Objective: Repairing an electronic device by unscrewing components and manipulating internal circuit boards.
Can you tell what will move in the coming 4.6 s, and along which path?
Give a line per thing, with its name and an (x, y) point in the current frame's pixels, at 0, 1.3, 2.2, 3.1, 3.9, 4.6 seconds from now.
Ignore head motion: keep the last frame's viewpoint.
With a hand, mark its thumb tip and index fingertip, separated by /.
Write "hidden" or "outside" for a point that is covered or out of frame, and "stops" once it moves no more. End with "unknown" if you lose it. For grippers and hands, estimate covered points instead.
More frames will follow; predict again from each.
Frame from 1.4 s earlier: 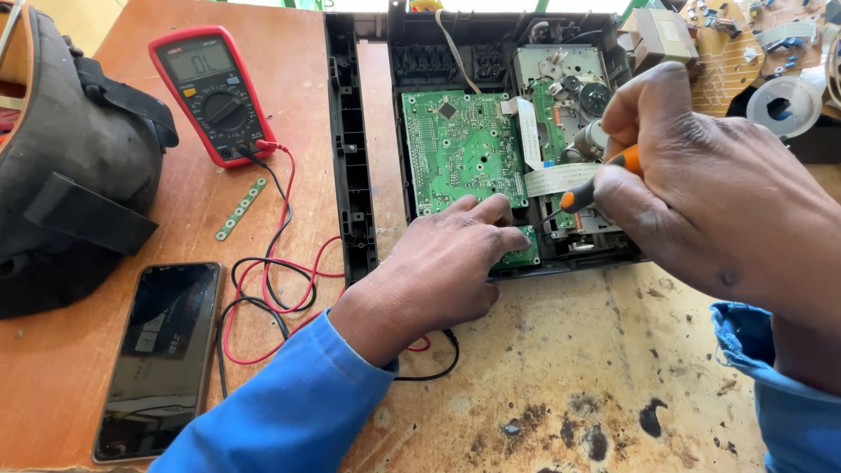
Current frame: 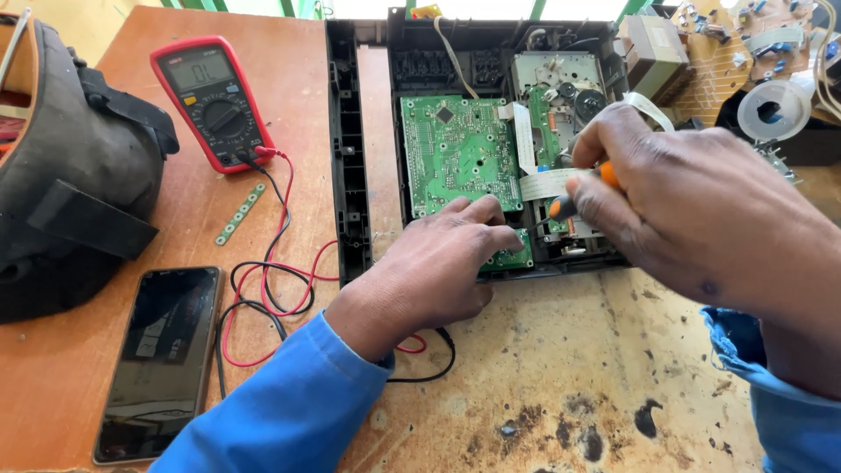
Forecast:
orange and black screwdriver: (578, 198) outside (711, 240) (707, 237) (625, 141) (559, 133)
left hand: (481, 291)/(517, 252) (521, 301)/(523, 243) (597, 325)/(601, 299) (588, 327)/(590, 306) (571, 222)/(558, 192) (445, 130)/(457, 139)
right hand: (573, 184)/(596, 173) (803, 161)/(813, 169) (732, 257)/(698, 250) (715, 267)/(735, 266) (563, 185)/(568, 187) (559, 165)/(550, 126)

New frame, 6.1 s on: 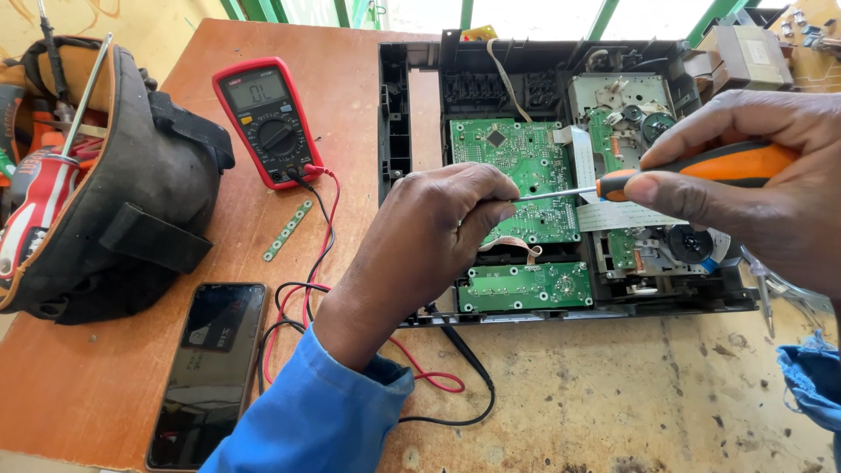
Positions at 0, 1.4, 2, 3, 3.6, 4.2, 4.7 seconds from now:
orange and black screwdriver: (650, 180) (582, 280) (571, 305) (547, 318) (485, 301) (475, 309) (449, 324)
open black electronic device chassis: (552, 181) (547, 178) (532, 165) (532, 167) (543, 175) (521, 179) (530, 175)
small silver screw: (515, 200) (477, 284) (468, 299) (460, 299) hidden hidden hidden
left hand: (516, 206)/(512, 202) (455, 307)/(433, 176) (413, 291)/(416, 172) (419, 290)/(425, 178) (419, 297)/(422, 181) (419, 296)/(454, 193) (442, 305)/(478, 305)
right hand: (630, 192)/(646, 164) (564, 304)/(571, 256) (574, 335)/(574, 287) (542, 343)/(539, 306) (469, 308)/(472, 273) (461, 318)/(485, 275) (440, 335)/(471, 310)

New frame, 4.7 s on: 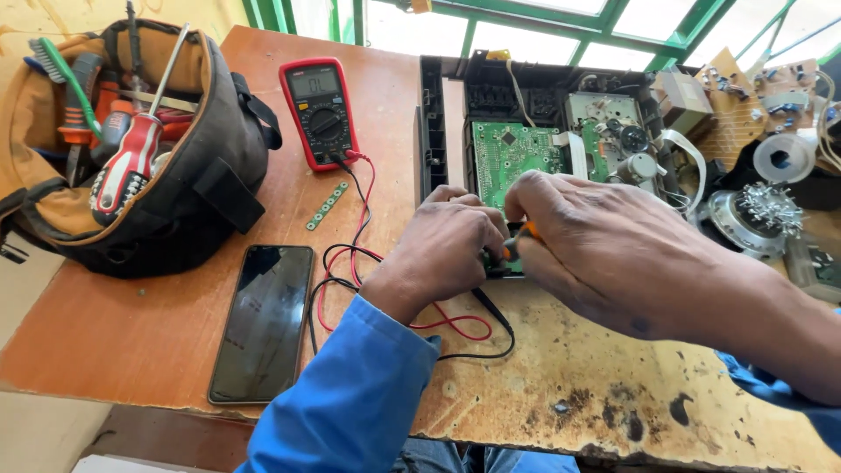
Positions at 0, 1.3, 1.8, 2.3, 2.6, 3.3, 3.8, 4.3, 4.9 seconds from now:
orange and black screwdriver: (518, 240) (509, 253) (542, 239) (533, 227) (528, 230) (538, 239) (524, 241) (516, 236) (530, 239)
left hand: (473, 265)/(503, 264) (479, 259)/(498, 252) (476, 262)/(491, 266) (472, 258)/(480, 263) (467, 257)/(477, 262) (471, 263)/(488, 269) (469, 260)/(489, 261) (469, 258)/(491, 253) (475, 262)/(503, 261)
right hand: (516, 245)/(531, 233) (498, 236)/(555, 235) (523, 260)/(542, 222) (516, 242)/(545, 220) (504, 245)/(537, 231) (510, 259)/(535, 235) (512, 239)/(546, 234) (509, 235)/(544, 243) (519, 249)/(551, 235)

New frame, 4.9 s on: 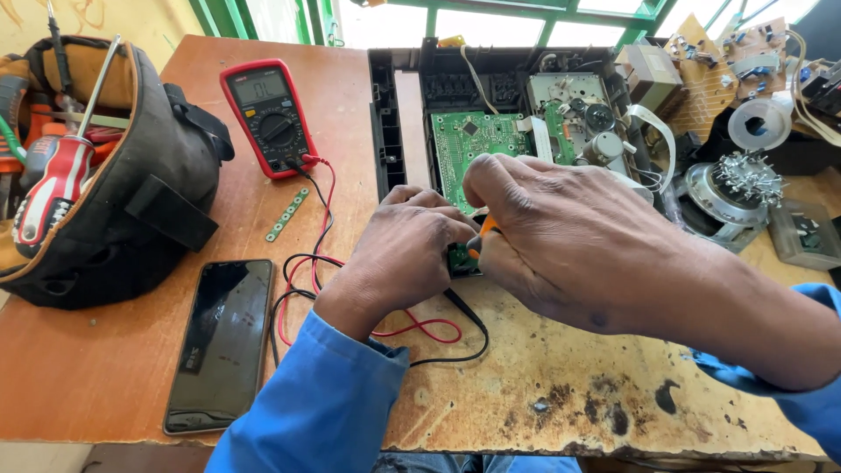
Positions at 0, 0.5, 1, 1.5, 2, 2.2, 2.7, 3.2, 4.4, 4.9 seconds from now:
orange and black screwdriver: (484, 233) (484, 233) (490, 218) (628, 114) (618, 157) (625, 154) (666, 129) (708, 116) (656, 145) (648, 160)
open black electronic device chassis: (505, 158) (507, 158) (511, 158) (519, 160) (517, 160) (514, 162) (510, 163) (513, 177) (492, 189) (498, 190)
left hand: (444, 260)/(474, 256) (448, 260)/(473, 257) (439, 261)/(461, 245) (437, 257)/(486, 248) (447, 244)/(487, 242) (451, 249)/(488, 243) (476, 258)/(499, 257) (477, 282)/(503, 272) (639, 342)/(666, 282) (393, 208)/(357, 177)
right hand: (472, 244)/(506, 227) (463, 250)/(489, 234) (449, 230)/(491, 210) (685, 116)/(659, 109) (606, 175)/(625, 174) (611, 167)/(634, 170) (639, 137)/(631, 131) (673, 122)/(683, 163) (628, 155)/(612, 152) (610, 170)/(624, 206)

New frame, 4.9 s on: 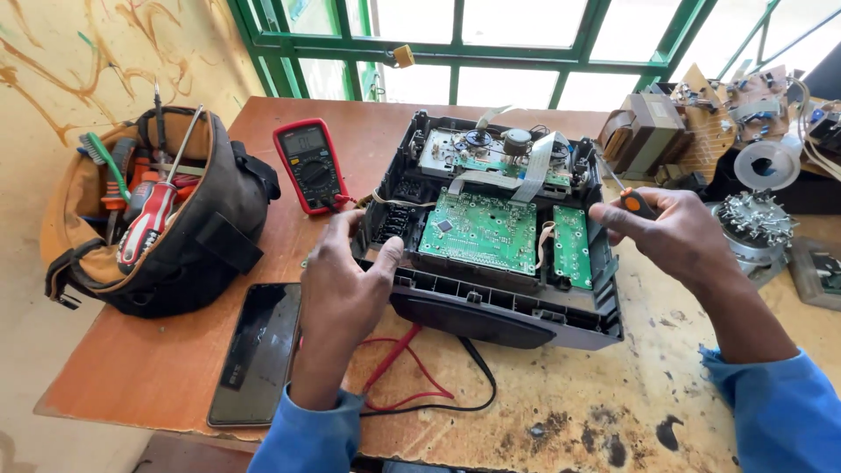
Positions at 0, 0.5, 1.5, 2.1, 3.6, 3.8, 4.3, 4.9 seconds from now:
orange and black screwdriver: (631, 200) (623, 184) (618, 172) (565, 226) (532, 308) (529, 315) (533, 289) (514, 305)
open black electronic device chassis: (493, 226) (506, 233) stops
small green and yellow circuit board with cable: (455, 105) (455, 105) (445, 307) (504, 231) (475, 302) (471, 304) (475, 318) (472, 317)
left hand: (396, 241)/(370, 215) (459, 297)/(416, 261) (426, 310)/(435, 276) (449, 225)/(465, 211) (420, 283)/(446, 269) (419, 286)/(449, 266) (451, 294)/(461, 286) (450, 295)/(468, 285)
right hand: (595, 208)/(612, 241) (598, 200)/(599, 201) (621, 188)/(604, 189) (525, 254)/(510, 212) (530, 325)/(507, 322) (540, 327)/(498, 322) (538, 307)/(511, 293) (521, 319)/(507, 305)

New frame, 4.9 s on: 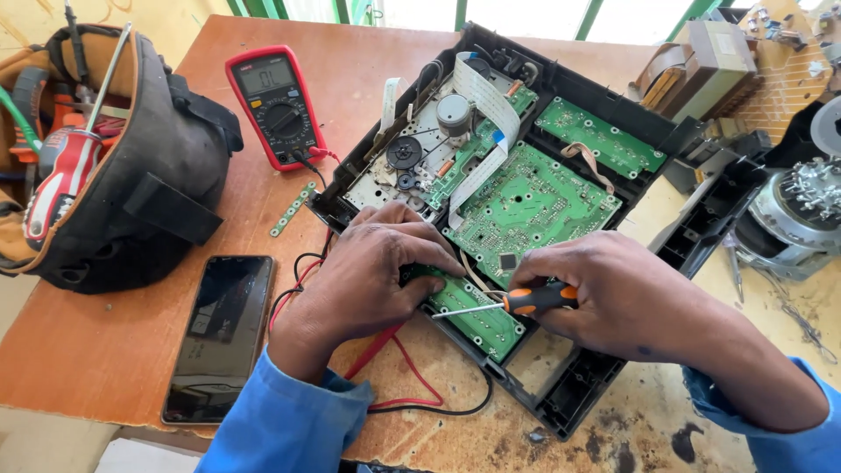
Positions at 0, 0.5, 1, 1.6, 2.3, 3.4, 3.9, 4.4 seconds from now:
orange and black screwdriver: (523, 301) (518, 300) (519, 304) (550, 274) (551, 263) (542, 282) (548, 266) (549, 297)
open black electronic device chassis: (523, 217) (523, 217) (520, 216) (497, 201) (501, 198) (499, 203) (504, 200) (499, 210)
small green and yellow circuit board with cable: (470, 313) (470, 315) (472, 316) (507, 313) (513, 305) (514, 312) (515, 306) (505, 316)
left hand: (445, 287)/(468, 275) (440, 287)/(466, 279) (456, 297)/(468, 280) (488, 313)/(478, 295) (473, 288)/(493, 282) (490, 297)/(493, 284) (478, 270)/(482, 274) (451, 270)/(480, 259)
right hand: (531, 319)/(514, 301) (516, 318)/(514, 306) (509, 323)/(509, 306) (547, 290)/(540, 279) (549, 284)/(547, 266) (553, 312)/(539, 268) (544, 289)/(541, 260) (551, 326)/(541, 282)

